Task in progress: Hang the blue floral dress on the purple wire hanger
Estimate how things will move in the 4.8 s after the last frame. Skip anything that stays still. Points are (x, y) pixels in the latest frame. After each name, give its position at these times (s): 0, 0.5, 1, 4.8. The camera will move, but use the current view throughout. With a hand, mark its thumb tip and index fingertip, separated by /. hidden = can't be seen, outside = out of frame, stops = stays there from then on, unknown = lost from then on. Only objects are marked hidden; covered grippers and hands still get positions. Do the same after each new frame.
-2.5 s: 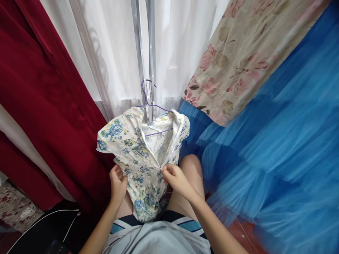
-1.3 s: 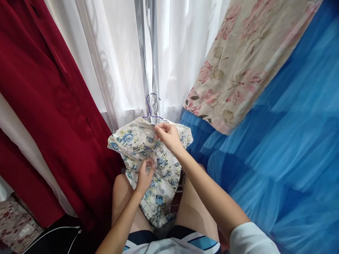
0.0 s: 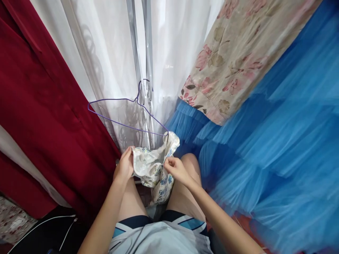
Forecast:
blue floral dress: (155, 166) (166, 197) (175, 164) (151, 161)
purple wire hanger: (133, 113) (133, 113) (133, 113) (154, 114)
left hand: (133, 148)/(134, 150) (167, 185)/(170, 173) (148, 181)/(147, 182) unknown
right hand: (164, 169)/(166, 171) (166, 186)/(165, 187) (194, 127)/(194, 129) (179, 140)/(176, 119)

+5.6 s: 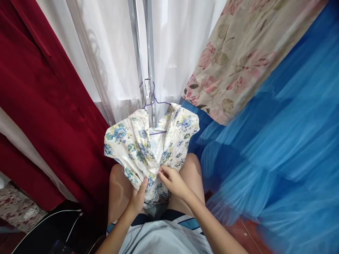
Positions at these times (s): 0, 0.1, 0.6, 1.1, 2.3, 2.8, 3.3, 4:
blue floral dress: (151, 152) (148, 151) (162, 143) (152, 147) (164, 146) (163, 176) (177, 179) (149, 154)
left hand: (145, 177)/(143, 171) (138, 174)/(130, 167) (156, 185)/(156, 189) (157, 193)/(164, 189) (128, 138)/(132, 142) (170, 151)/(171, 152) (165, 174)/(168, 169) (113, 128)/(120, 122)
right hand: (159, 173)/(160, 178) (159, 174)/(163, 180) (152, 181)/(156, 188) (160, 117)/(164, 127) (180, 138)/(179, 144) (170, 173)/(168, 159) unknown

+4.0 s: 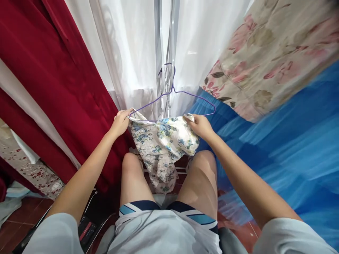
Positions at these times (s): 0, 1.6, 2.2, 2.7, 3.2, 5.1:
blue floral dress: (163, 147) (178, 140) (174, 141) (170, 142) (176, 138) (156, 149)
right hand: (186, 119)/(186, 123) (235, 107)/(227, 116) unknown

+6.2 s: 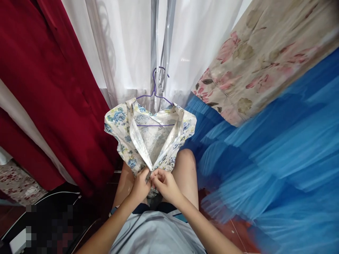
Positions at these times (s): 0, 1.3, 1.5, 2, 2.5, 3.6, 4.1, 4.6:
blue floral dress: (150, 145) (152, 139) (150, 138) (161, 148) (163, 182) (162, 146) stops
purple wire hanger: (155, 107) (155, 107) (155, 107) (155, 107) (155, 107) (155, 107) (155, 107) (154, 98)
left hand: (153, 176)/(156, 173) (155, 111)/(157, 112) (130, 100)/(134, 102) (131, 134)/(133, 135) (178, 154)/(177, 153) (125, 138)/(123, 142) unknown
right hand: (151, 176)/(151, 180) (157, 120)/(161, 124) (157, 128)/(160, 132) (175, 146)/(177, 151) (169, 164)/(168, 169) (177, 109)/(173, 108) unknown

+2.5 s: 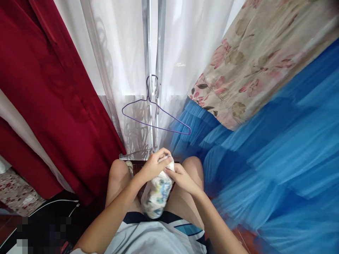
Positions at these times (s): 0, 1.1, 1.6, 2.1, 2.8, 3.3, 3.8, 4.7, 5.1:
blue floral dress: (158, 189) (157, 152) (157, 152) (157, 151) (109, 178) (128, 156) (150, 155) (154, 155) (161, 150)
purple wire hanger: (153, 113) (153, 113) (153, 113) (148, 104) (103, 119) (153, 119) (154, 112) (156, 101) (156, 101)
left hand: (173, 161)/(172, 159) (121, 144)/(120, 148) unknown
right hand: (164, 171)/(163, 176) (170, 115)/(167, 114) unknown

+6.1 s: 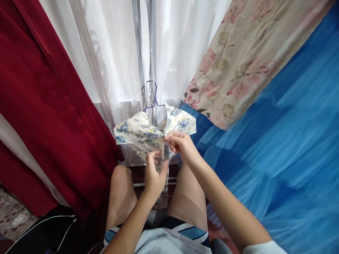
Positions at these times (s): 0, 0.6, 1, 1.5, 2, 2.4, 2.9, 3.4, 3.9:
blue floral dress: (155, 138) (160, 147) (156, 151) (157, 155) (161, 152) (162, 148) (178, 155) (179, 199) (179, 191)
left hand: (167, 163)/(162, 156) (157, 161)/(156, 163) (161, 166)/(160, 169) (157, 145)/(158, 138) (138, 115)/(140, 116) (114, 133)/(116, 136) (160, 151)/(163, 155) (180, 190)/(182, 174) (142, 179)/(134, 182)
right hand: (166, 138)/(167, 142) (155, 159)/(158, 166) (157, 131)/(159, 138) (164, 126)/(164, 132) (161, 135)/(164, 140) (174, 152)/(176, 158) (182, 169)/(187, 175) (182, 183)/(173, 186) (210, 184)/(207, 181)

